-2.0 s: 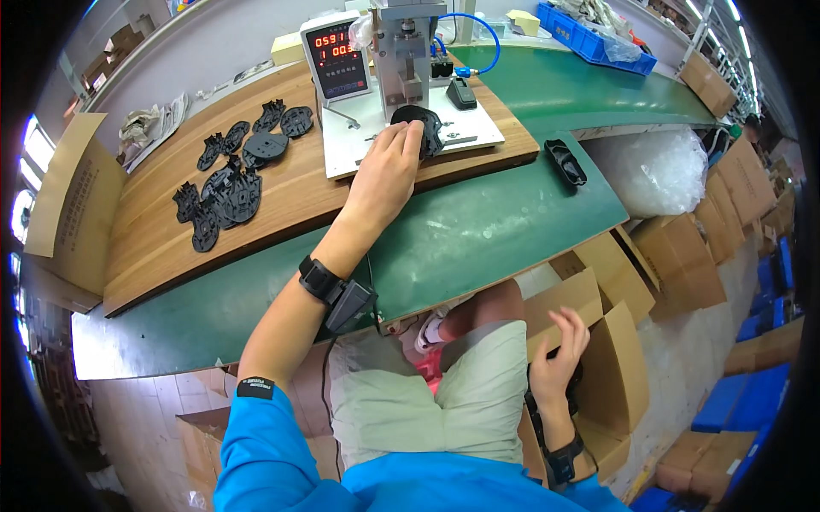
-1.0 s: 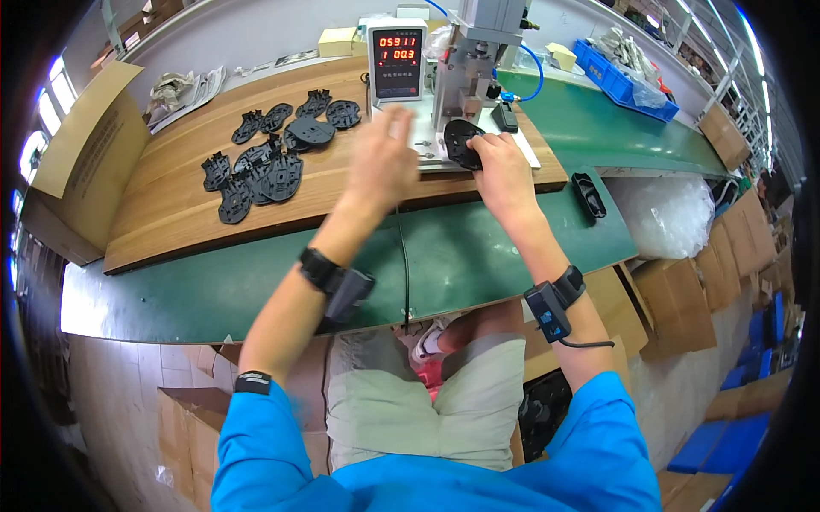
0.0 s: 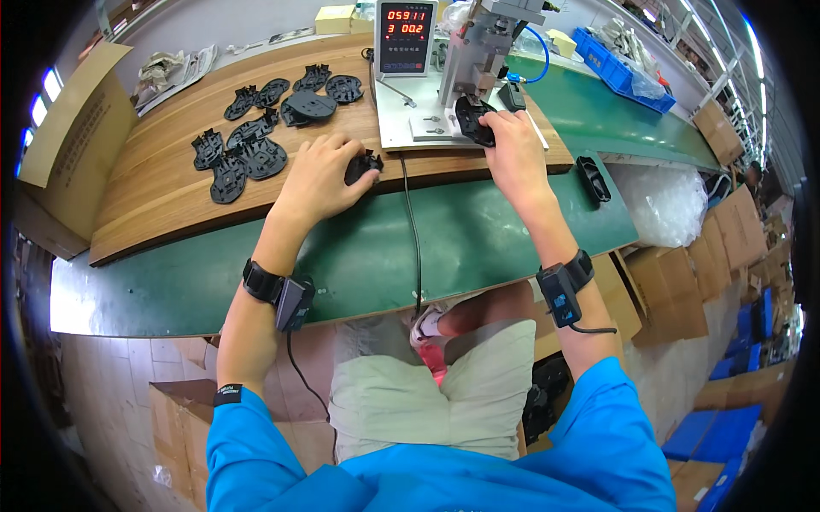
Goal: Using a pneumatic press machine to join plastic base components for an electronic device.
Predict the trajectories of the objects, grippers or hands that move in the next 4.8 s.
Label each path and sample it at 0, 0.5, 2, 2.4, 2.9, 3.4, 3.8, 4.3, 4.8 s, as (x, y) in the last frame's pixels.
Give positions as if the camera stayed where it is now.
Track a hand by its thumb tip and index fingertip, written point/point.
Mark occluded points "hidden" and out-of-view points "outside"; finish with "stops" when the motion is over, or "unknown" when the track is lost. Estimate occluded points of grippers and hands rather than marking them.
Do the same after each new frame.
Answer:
black plastic mouse base: (475, 120) (475, 119) (546, 382) (550, 371) hidden hidden hidden hidden hidden
black plastic mouse base: (357, 166) (363, 156) (496, 114) (496, 119) (489, 113) (478, 118) (476, 119) (477, 122) (486, 130)
black plastic mouse base: (261, 157) (261, 157) (261, 157) (261, 157) (261, 157) (259, 155) (351, 147) (345, 148) (356, 141)
left hand: (370, 178)/(356, 149) (350, 187)/(367, 158) (468, 139)/(481, 122) (465, 142)/(481, 120) (474, 146)/(491, 111) (309, 158)/(288, 137) (368, 172)/(351, 143) (359, 178)/(360, 148) (367, 159)/(361, 130)
right hand: (495, 145)/(485, 123) (493, 145)/(484, 122) (548, 395)/(555, 379) (547, 364)/(548, 349) (490, 155)/(490, 120) (490, 147)/(483, 126) (491, 149)/(483, 128) (491, 149)/(483, 130) (491, 129)/(482, 123)

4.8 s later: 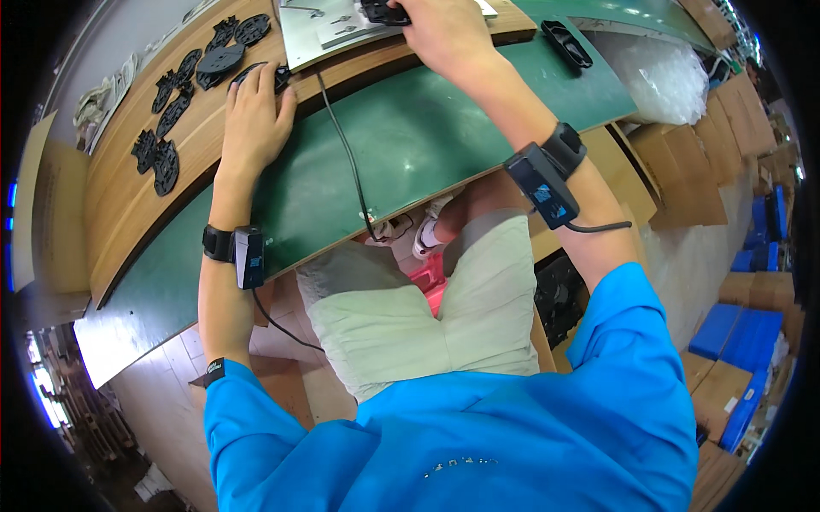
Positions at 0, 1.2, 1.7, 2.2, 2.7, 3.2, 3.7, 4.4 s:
black plastic mouse base: (386, 8) (392, 8) (394, 8) (394, 7) (393, 11) (453, 15) (574, 268) hidden
black plastic mouse base: (260, 78) (253, 78) (247, 68) (250, 64) (253, 59) outside outside outside
left hand: (290, 89)/(275, 63) (289, 93)/(276, 71) (277, 81)/(267, 56) (274, 82)/(263, 49) (269, 79)/(265, 53) (358, 55)/(385, 22) (390, 29)/outside (387, 36)/outside
right hand: (415, 11)/(403, 7) (419, 28)/(404, 10) (422, 29)/(404, 9) (423, 29)/(405, 9) (421, 30)/(403, 10) (470, 40)/(463, 14) (575, 280)/(580, 262) (482, 101)/(478, 44)

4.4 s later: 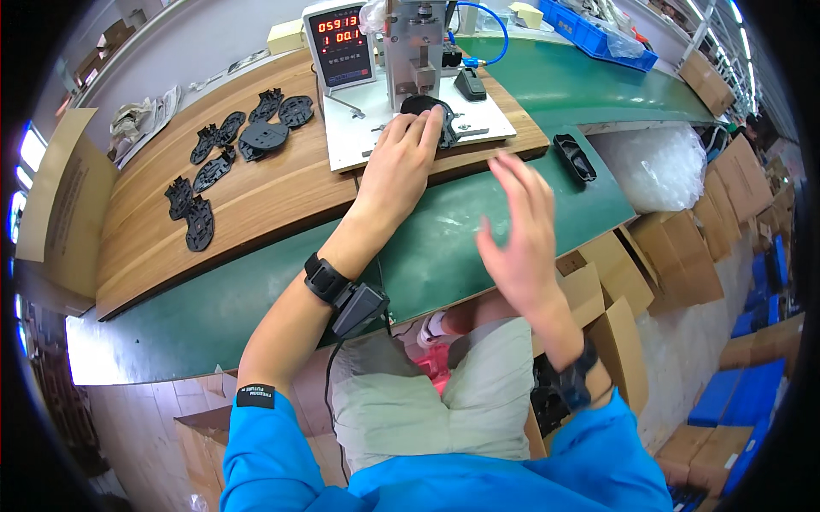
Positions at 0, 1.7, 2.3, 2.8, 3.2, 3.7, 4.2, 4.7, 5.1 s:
black plastic mouse base: (428, 120) (424, 118) (578, 334) hidden hidden hidden hidden hidden hidden
black plastic mouse base: (199, 225) (294, 204) (431, 114) (433, 120) (431, 118) (421, 121) (426, 121) (424, 120) (527, 237)
black plastic mouse base: (264, 136) (264, 136) (264, 136) (264, 136) (264, 136) (253, 138) (279, 146) (313, 154) (428, 125)
left hand: (419, 148)/(436, 108) (285, 231)/(295, 199) (425, 144)/(452, 117) (423, 146)/(439, 112) (422, 150)/(434, 98) (274, 120)/(250, 104) (286, 150)/(278, 115) (305, 172)/(312, 144) (429, 165)/(450, 144)
right hand: (496, 221)/(499, 171) (449, 140)/(442, 123) (578, 347)/(583, 333) (551, 329)/(559, 305) (452, 158)/(443, 119) (446, 140)/(432, 129) (450, 143)/(437, 131) (455, 140)/(440, 127) (538, 253)/(541, 237)

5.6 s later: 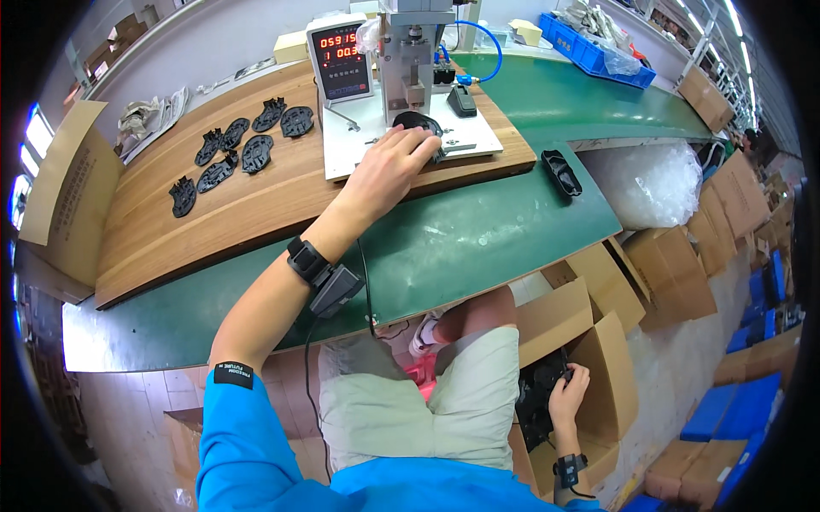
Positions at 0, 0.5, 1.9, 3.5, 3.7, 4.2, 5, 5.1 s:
black plastic mouse base: (564, 371) (545, 375) hidden hidden hidden hidden hidden hidden
black plastic mouse base: (419, 133) (419, 134) (414, 136) (556, 337) (563, 379) (552, 383) hidden hidden
black plastic mouse base: (256, 154) (256, 154) (277, 154) (419, 132) (423, 133) (416, 133) stops
left hand: (412, 160)/(431, 141) (413, 157)/(434, 137) (284, 166)/(278, 153) (413, 163)/(440, 142) (418, 164)/(440, 144) (412, 163)/(433, 139) (414, 167)/(436, 119) (417, 169)/(435, 118)
right hand: (564, 379)/(569, 366) (545, 372)/(549, 354) (446, 159)/(433, 140) (556, 348)/(562, 329) (567, 384)/(573, 370) (554, 390)/(559, 378) (447, 179)/(441, 135) (441, 165)/(433, 133)

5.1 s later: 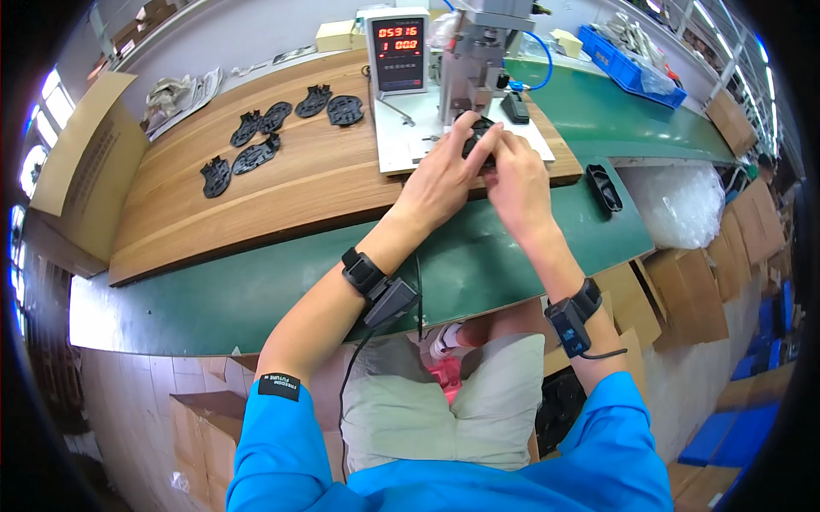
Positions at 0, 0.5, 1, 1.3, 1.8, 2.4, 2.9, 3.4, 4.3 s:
black plastic mouse base: (479, 141) (474, 137) (477, 139) (475, 137) (507, 151) (578, 330) (558, 288) (480, 138) (473, 137)
black plastic mouse base: (254, 156) (249, 157) (324, 149) (332, 149) (423, 143) (478, 133) (415, 144) (337, 167) (336, 168)
left hand: (469, 171)/(495, 123) (291, 162)/(267, 140) (341, 152)/(340, 143) (338, 155)/(342, 130) (400, 176)/(428, 149) (459, 159)/(483, 139) (389, 175)/(413, 149) (338, 191)/(345, 159) (337, 189)/(342, 160)
right hand: (493, 169)/(489, 137) (496, 167)/(487, 148) (495, 167)/(487, 146) (494, 165)/(485, 145) (515, 178)/(519, 159) (572, 351)/(584, 333) (557, 318)/(561, 292) (496, 164)/(478, 140) (493, 160)/(474, 143)

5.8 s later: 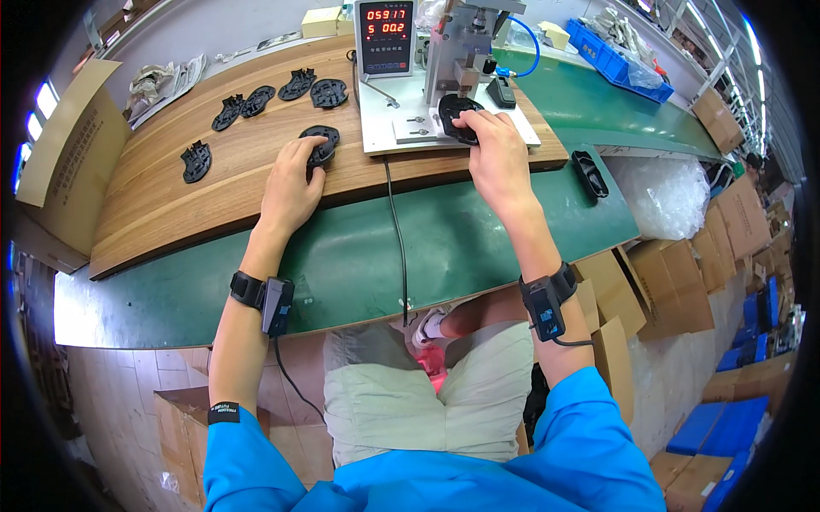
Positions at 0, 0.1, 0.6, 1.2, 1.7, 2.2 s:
black plastic mouse base: (461, 118) (460, 117) (461, 118) (465, 120) (471, 121) (482, 134)
right hand: (480, 136)/(460, 124) (480, 137)/(460, 124) (482, 139)/(461, 123) (484, 146)/(465, 123) (490, 150)/(469, 121) (499, 166)/(476, 138)

